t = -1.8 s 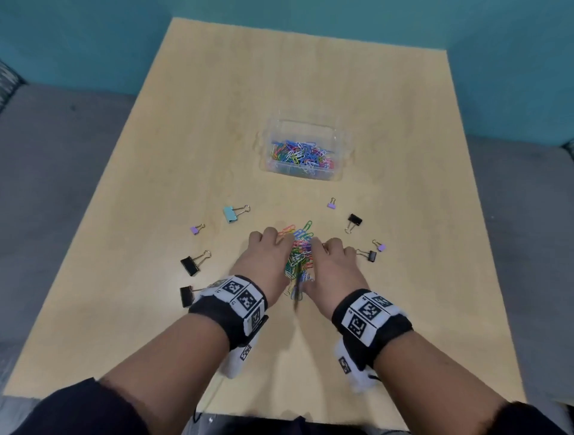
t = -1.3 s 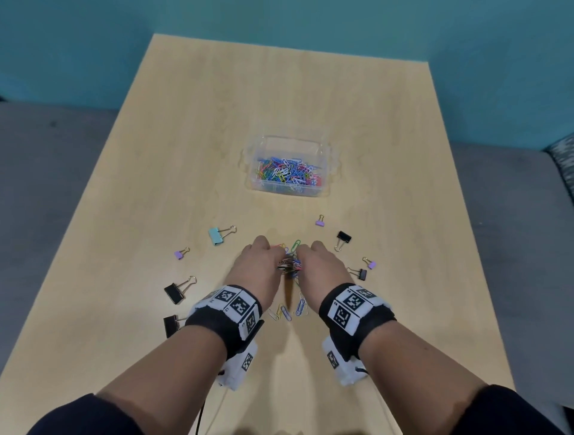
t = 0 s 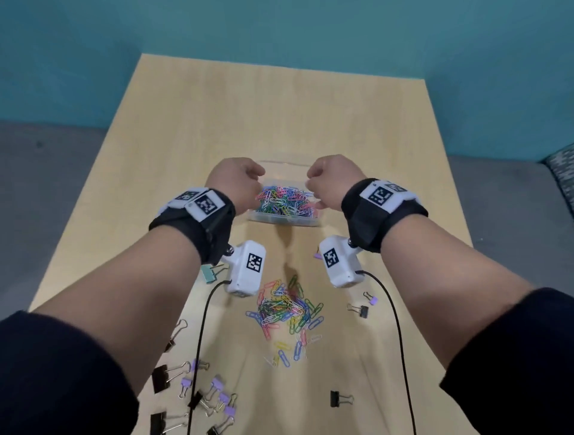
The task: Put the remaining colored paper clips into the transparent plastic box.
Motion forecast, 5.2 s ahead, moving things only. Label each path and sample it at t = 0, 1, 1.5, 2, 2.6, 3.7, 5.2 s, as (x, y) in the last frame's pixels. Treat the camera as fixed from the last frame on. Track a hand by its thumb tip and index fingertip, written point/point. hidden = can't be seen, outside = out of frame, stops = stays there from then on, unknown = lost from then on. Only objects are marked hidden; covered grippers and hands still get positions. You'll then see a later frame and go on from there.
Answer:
bunch of colored paper clips: (286, 311) (285, 316) (285, 306) (284, 308) (283, 313) (288, 327) (284, 310)
left hand: (257, 189)/(266, 177) (269, 329)/(259, 285) (272, 305)/(278, 297) (268, 297)/(271, 293) (268, 199)/(266, 195) (266, 339)/(273, 299) (265, 289)/(261, 291)
right hand: (312, 185)/(305, 184) (309, 331)/(309, 293) (303, 304)/(298, 301) (305, 298)/(304, 296) (312, 201)/(314, 195) (328, 334)/(308, 301) (304, 300)/(308, 296)

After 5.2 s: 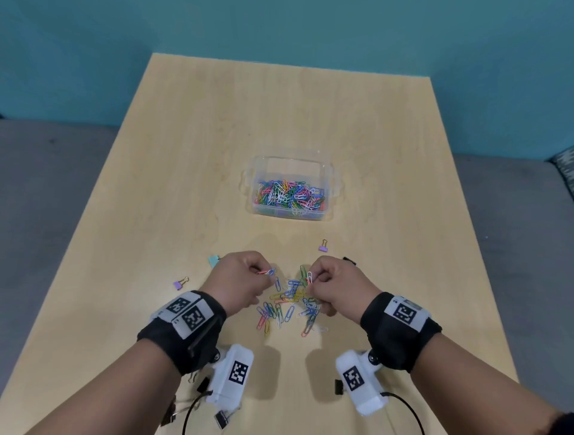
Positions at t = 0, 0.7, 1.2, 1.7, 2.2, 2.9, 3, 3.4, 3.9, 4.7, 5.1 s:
bunch of colored paper clips: (290, 299) (289, 304) (295, 307) (289, 312) (291, 308) (293, 290) (295, 289) (304, 294) (290, 299) (285, 308) (291, 309)
left hand: (272, 279)/(267, 280) (250, 205)/(253, 189) (258, 319)/(279, 297) (272, 313)/(271, 292) (274, 316)/(278, 289) (285, 295)/(288, 285) (290, 297)/(293, 281) (284, 291)/(285, 290) (268, 246)/(266, 245) (263, 300)/(273, 285) (252, 314)/(258, 302)
right hand: (310, 290)/(313, 286) (324, 204)/(315, 193) (326, 325)/(306, 283) (315, 317)/(303, 307) (303, 325)/(307, 292) (302, 293)/(300, 289) (304, 291)/(304, 290) (320, 294)/(322, 297) (316, 246)/(326, 243) (315, 296)/(293, 267) (347, 312)/(329, 289)

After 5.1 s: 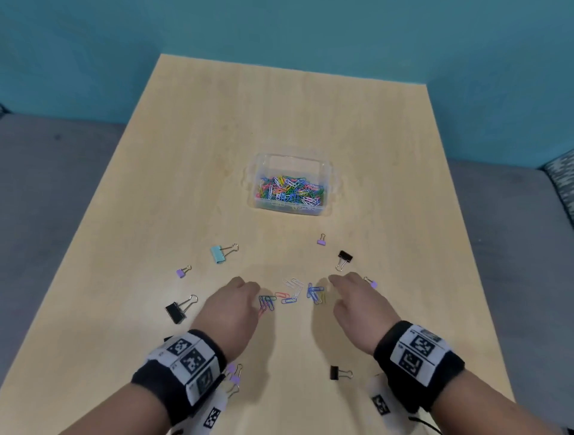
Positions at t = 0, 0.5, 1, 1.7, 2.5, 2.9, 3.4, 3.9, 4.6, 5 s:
left hand: (252, 301)/(258, 291) (270, 312)/(278, 283) (284, 290)/(291, 282) (282, 283)/(282, 279) (277, 280)/(278, 284) (278, 184)/(277, 181) (272, 292)/(271, 271) (272, 291)/(265, 284) (259, 295)/(253, 295) (255, 292)/(270, 292)
right hand: (343, 300)/(327, 280) (315, 308)/(301, 275) (306, 288)/(303, 286) (310, 287)/(303, 281) (317, 287)/(321, 286) (324, 192)/(325, 192) (326, 281)/(330, 281) (330, 293)/(322, 286) (327, 294)/(325, 291) (338, 294)/(333, 294)

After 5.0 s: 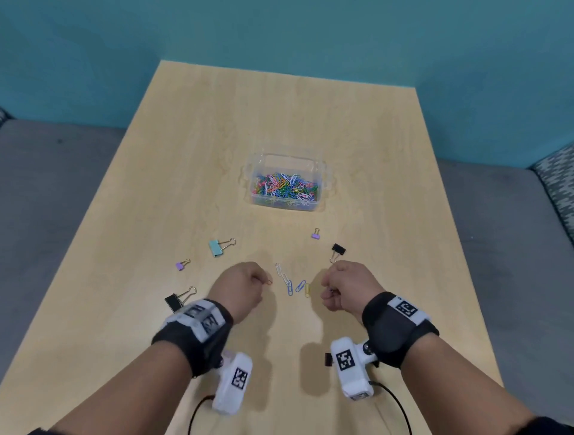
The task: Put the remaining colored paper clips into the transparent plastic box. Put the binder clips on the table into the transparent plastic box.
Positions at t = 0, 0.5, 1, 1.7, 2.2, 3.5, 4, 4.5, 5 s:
bunch of colored paper clips: (293, 286) (293, 286) (293, 286) (289, 285) (290, 287) hidden (318, 190) hidden hidden
teal binder clip: (219, 247) (219, 247) (219, 247) (219, 247) (219, 247) (219, 247) (219, 247) (222, 248) (176, 241)
left hand: (251, 283)/(266, 283) (265, 280)/(266, 280) (258, 270)/(269, 266) (275, 265)/(274, 264) (262, 269)/(271, 258) (262, 196)/(277, 187) (214, 205)/(223, 195) (223, 252)/(225, 236) (181, 236)/(180, 232)
right hand: (331, 284)/(327, 284) (317, 285)/(313, 284) (317, 283)/(307, 283) (310, 285)/(303, 288) (313, 292)/(305, 292) (290, 296)/(283, 290) (312, 175)/(307, 176) (348, 238)/(348, 232) (373, 273)/(362, 266)

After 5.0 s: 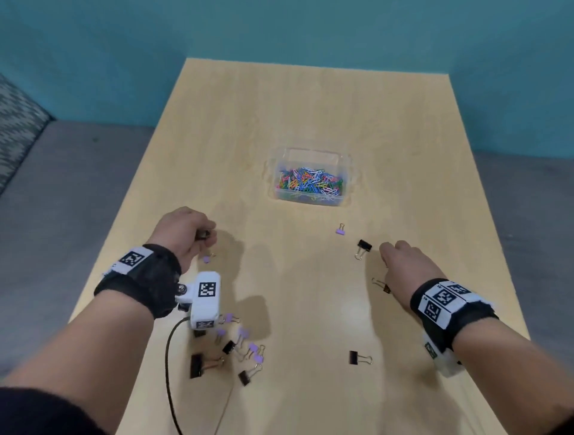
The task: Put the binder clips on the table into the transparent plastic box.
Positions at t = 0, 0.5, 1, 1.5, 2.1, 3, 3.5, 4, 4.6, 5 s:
teal binder clip: (203, 235) (187, 249) (172, 263) (173, 275) (174, 291) hidden hidden (293, 162) stops
large black binder clip: (204, 294) (204, 294) (204, 294) (204, 291) (173, 277) hidden hidden (307, 154) stops
small black binder clip: (364, 247) (364, 247) (364, 247) (364, 247) (359, 241) (401, 198) (323, 147) hidden hidden hidden
small black binder clip: (385, 287) (385, 287) (378, 282) (408, 275) hidden hidden hidden hidden hidden hidden
left hand: (207, 230)/(207, 226) (215, 258)/(205, 255) (175, 256)/(181, 250) (218, 295)/(192, 287) (187, 269)/(192, 270) (345, 229)/(339, 226) (303, 139)/(296, 135) (255, 156)/(254, 150) (194, 292)/(189, 293) (192, 316)/(195, 304)
right hand: (401, 271)/(389, 263) (409, 267)/(403, 262) (368, 287)/(385, 282) (401, 270)/(395, 261) (353, 237)/(368, 237) (394, 178)/(397, 185) (321, 132)/(326, 134) (359, 163)/(357, 155) (370, 373)/(352, 357) (357, 348)/(349, 343)

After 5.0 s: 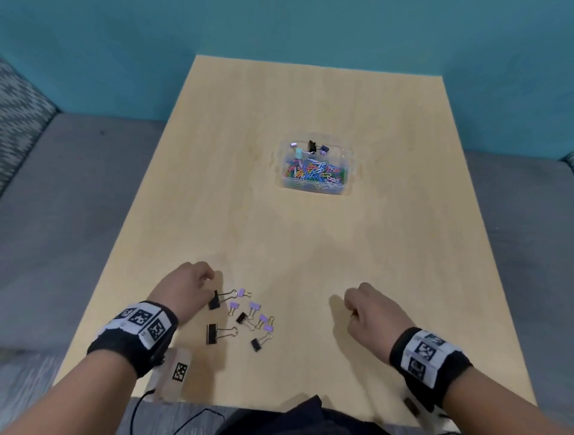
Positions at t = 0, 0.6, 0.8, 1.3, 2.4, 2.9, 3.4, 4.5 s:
large black binder clip: (216, 300) (189, 274) hidden hidden hidden hidden hidden hidden
small black binder clip: (257, 344) (257, 344) (268, 334) (298, 309) hidden hidden hidden hidden
left hand: (209, 289)/(211, 280) (190, 287)/(185, 288) (173, 294)/(178, 287) (225, 341)/(211, 333) (243, 298)/(234, 297) (234, 298)/(225, 302) (243, 312)/(227, 329) (251, 315)/(251, 317)
right hand: (358, 318)/(351, 313) (268, 333)/(268, 318) (256, 346)/(253, 339) (287, 301)/(291, 303) (289, 318)/(294, 320) (304, 316)/(297, 310) (255, 276)/(258, 280) (259, 282)/(260, 281)

